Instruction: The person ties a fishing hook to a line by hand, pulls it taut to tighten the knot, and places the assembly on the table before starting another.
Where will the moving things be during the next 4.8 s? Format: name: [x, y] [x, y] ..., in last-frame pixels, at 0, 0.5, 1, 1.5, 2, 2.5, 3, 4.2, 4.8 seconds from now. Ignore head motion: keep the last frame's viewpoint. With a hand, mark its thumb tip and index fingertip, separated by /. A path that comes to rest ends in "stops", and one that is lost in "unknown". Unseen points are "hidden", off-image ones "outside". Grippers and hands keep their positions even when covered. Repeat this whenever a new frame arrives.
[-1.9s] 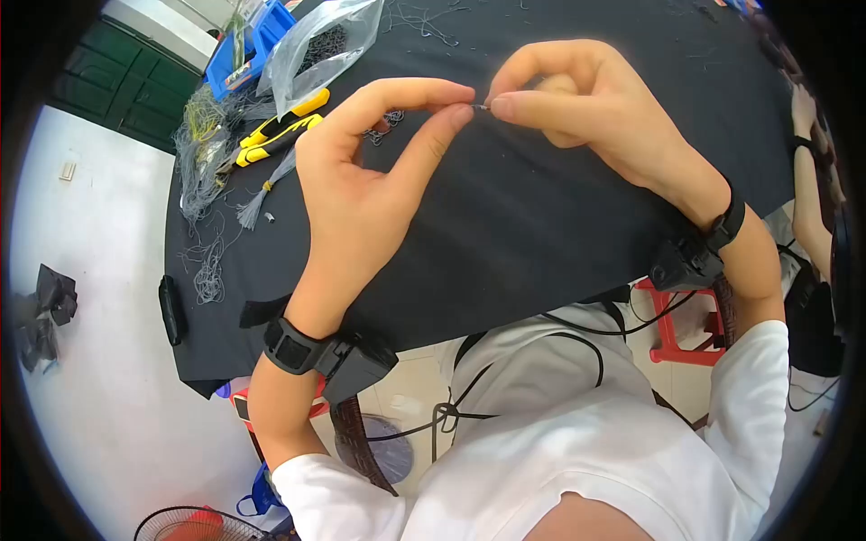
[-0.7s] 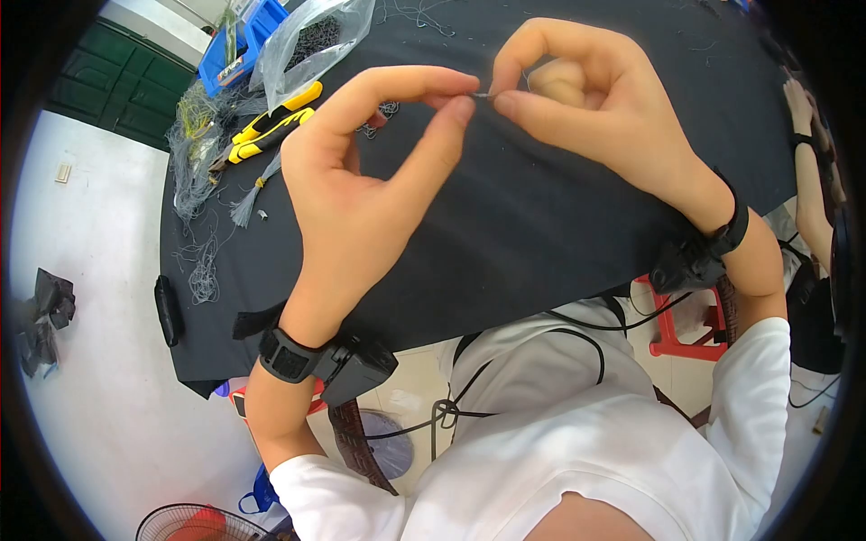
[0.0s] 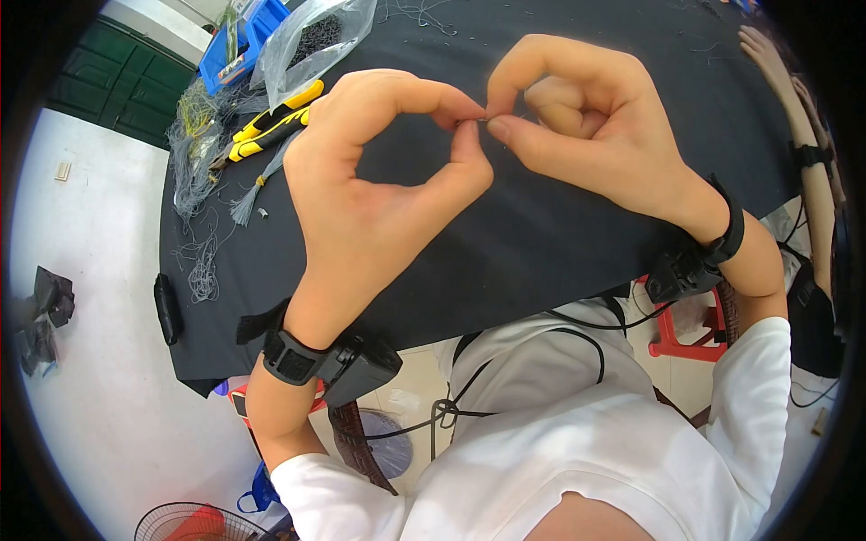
gray fishing line with hook: [483, 119] [484, 107] [482, 119] [480, 103] [484, 92] [479, 99] [473, 94] hidden hidden
left hand: [445, 131]/[456, 105] [451, 125]/[454, 96] [448, 131]/[453, 107] [451, 124]/[449, 99] [441, 115]/[438, 97] [429, 113]/[429, 97] [430, 111]/[422, 92] [456, 116]/[458, 95] [402, 65]/[419, 93]

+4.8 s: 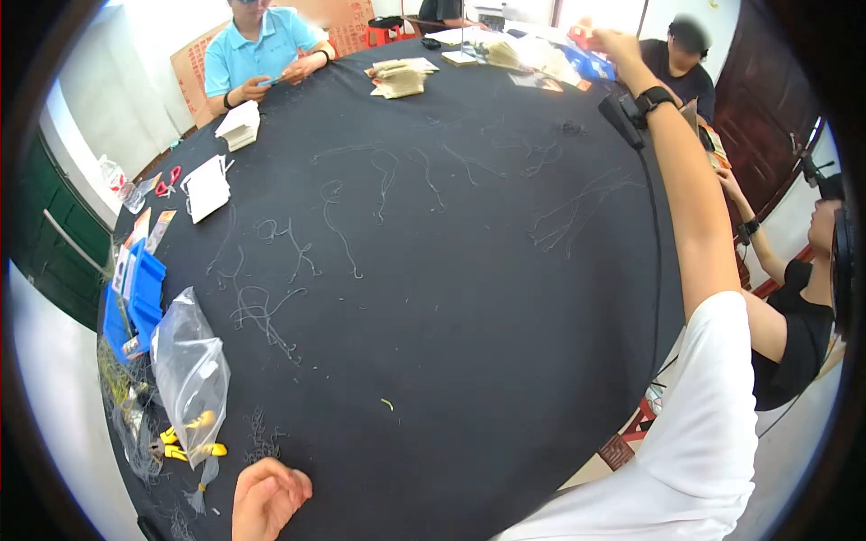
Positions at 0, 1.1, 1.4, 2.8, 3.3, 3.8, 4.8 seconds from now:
thin gray fishing line: hidden hidden hidden [366, 517] [359, 509] [278, 480] [318, 503]
left hand: [270, 476]/[290, 485] [294, 494]/[312, 496] [297, 499]/[317, 500] [323, 500]/[349, 498] [310, 489]/[334, 486] [194, 470]/[200, 470] [278, 474]/[274, 462]
right hand: [591, 32]/[588, 34] [546, 233]/[545, 228] [542, 228]/[544, 222] [342, 483]/[333, 472] [345, 479]/[332, 465] [346, 471]/[333, 461] [351, 500]/[338, 494]

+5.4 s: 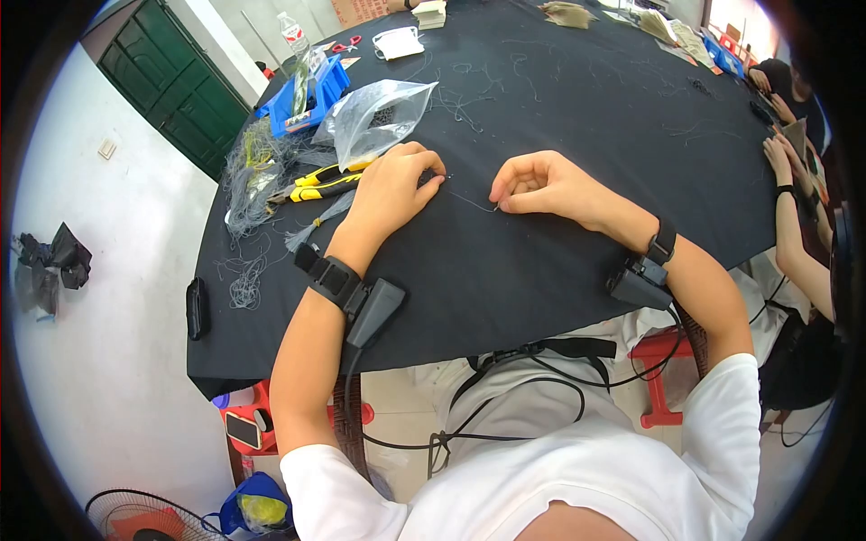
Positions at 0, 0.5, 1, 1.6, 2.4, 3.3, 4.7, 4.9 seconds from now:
thin gray fishing line: [471, 203] [494, 174] [495, 177] [497, 176] [498, 177] [499, 174] [496, 179] [496, 180]
left hand: [437, 179]/[436, 174] [486, 174]/[487, 173] [485, 173]/[489, 174] [488, 176]/[493, 176] [491, 180]/[496, 184] [491, 175]/[496, 180] [485, 180]/[486, 184] [486, 181]/[487, 183]
right hand: [506, 207]/[498, 201] [509, 176]/[496, 168] [508, 177]/[496, 173] [507, 176]/[498, 173] [508, 174]/[501, 174] [508, 172]/[502, 169] [508, 174]/[501, 174] [507, 177]/[500, 176]

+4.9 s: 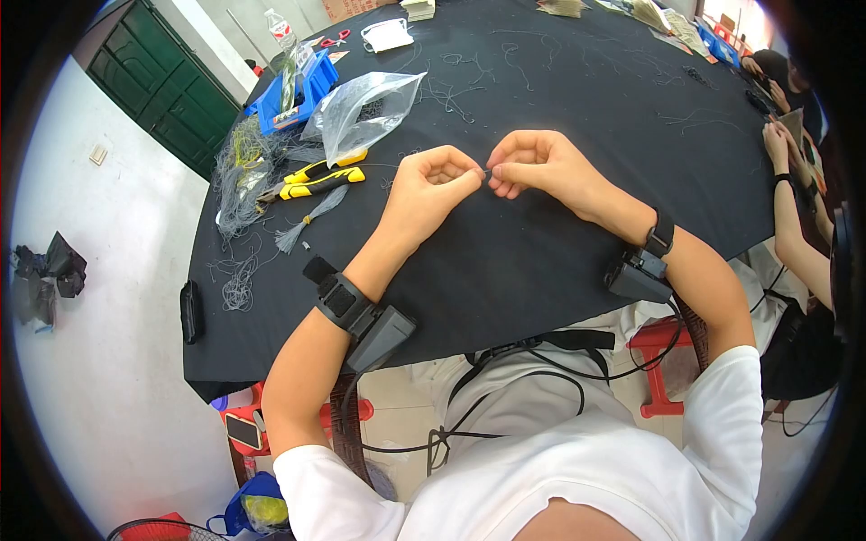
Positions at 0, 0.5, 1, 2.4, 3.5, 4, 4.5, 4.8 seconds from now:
thin gray fishing line: [487, 172] [489, 169] [486, 172] hidden [529, 167] [494, 161] [494, 168] [497, 173]
small metal fishing hook: [484, 173] [487, 169] [483, 173] [532, 241] [505, 194] [483, 167] [492, 172] [494, 174]
left hand: [478, 172]/[479, 175] [479, 172]/[481, 172] [478, 171]/[478, 172] [513, 236]/[516, 229] [493, 192]/[494, 188] [477, 170]/[477, 166] [479, 177]/[479, 172] [482, 181]/[481, 176]
right hand: [499, 168]/[492, 167] [499, 168]/[493, 167] [499, 165]/[492, 164] [512, 143]/[480, 150] [569, 76]/[557, 69] [510, 152]/[501, 146] [506, 171]/[515, 159] [507, 175]/[519, 163]

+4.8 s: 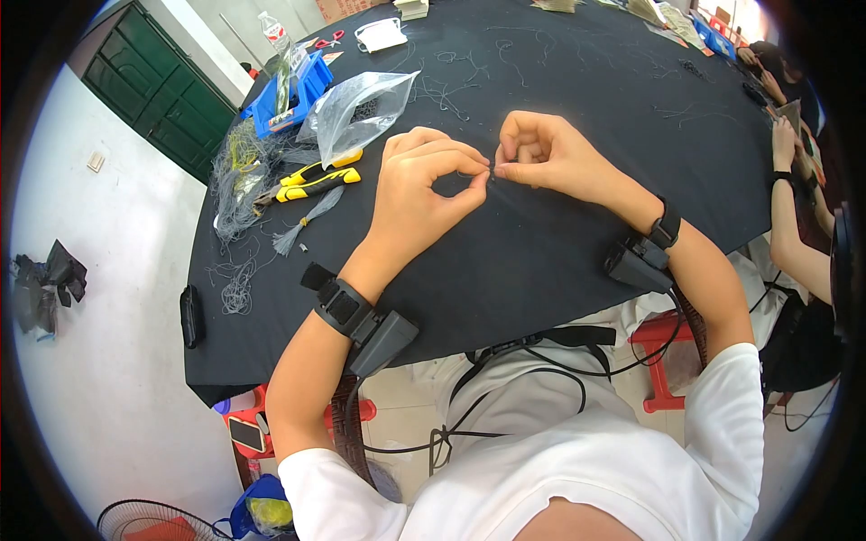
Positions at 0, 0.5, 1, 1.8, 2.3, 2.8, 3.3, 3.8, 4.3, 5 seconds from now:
thin gray fishing line: [492, 170] [492, 170] [490, 169] [484, 163] [476, 160] [481, 160] [499, 163] [491, 212] [505, 180] [494, 186]
small metal fishing hook: [490, 172] [491, 172] [489, 169] [480, 156] [466, 151] [475, 156] [491, 162] [483, 151] [504, 173] [494, 156]
left hand: [478, 179]/[477, 174] [477, 179]/[478, 170] [480, 174]/[480, 170] [472, 159]/[472, 157] [459, 150]/[460, 148] [466, 156]/[462, 155] [477, 170]/[479, 162] [471, 152]/[471, 144] [493, 181]/[490, 173] [478, 159]/[480, 150]
right hand: [503, 173]/[515, 160] [502, 173]/[499, 161] [498, 178]/[498, 178] [495, 172]/[495, 177] [495, 174]/[496, 174] [500, 161]/[499, 158] [507, 140]/[503, 137] [486, 188]/[493, 189] [506, 159]/[502, 150] [496, 183]/[501, 186]

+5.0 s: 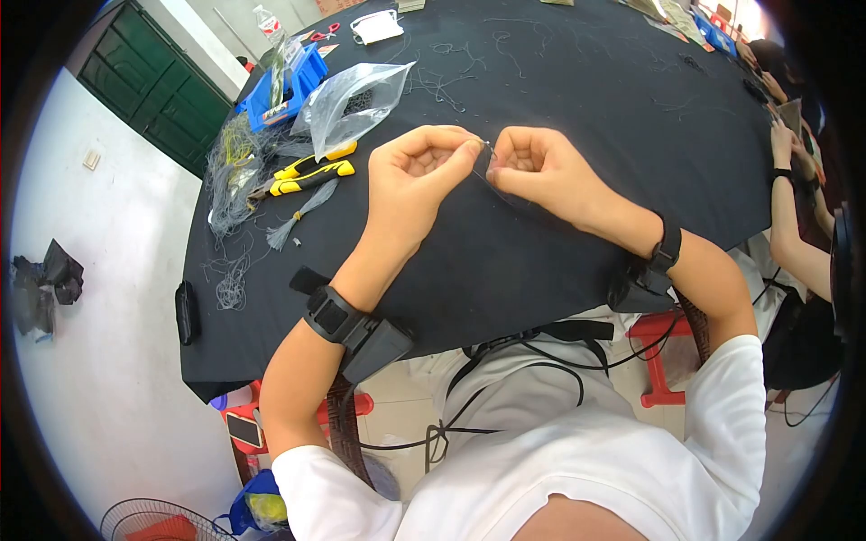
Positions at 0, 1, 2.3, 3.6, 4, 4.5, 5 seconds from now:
thin gray fishing line: [490, 179] [495, 152] [499, 167] [537, 168] [524, 156] [509, 150] [505, 158]
small metal fishing hook: [490, 147] [497, 153] [507, 150] [550, 196] [531, 174] [507, 157] [515, 156]
left hand: [473, 150]/[476, 141] [480, 159]/[483, 148] [482, 157]/[483, 137] [515, 197]/[522, 186] [495, 177]/[503, 167] [475, 159]/[482, 147] [482, 163]/[487, 148]
right hand: [492, 175]/[497, 178] [494, 154]/[494, 157] [507, 203]/[517, 196] [530, 143]/[538, 135] [529, 138]/[534, 146] [518, 152]/[524, 157] [497, 182]/[506, 184]

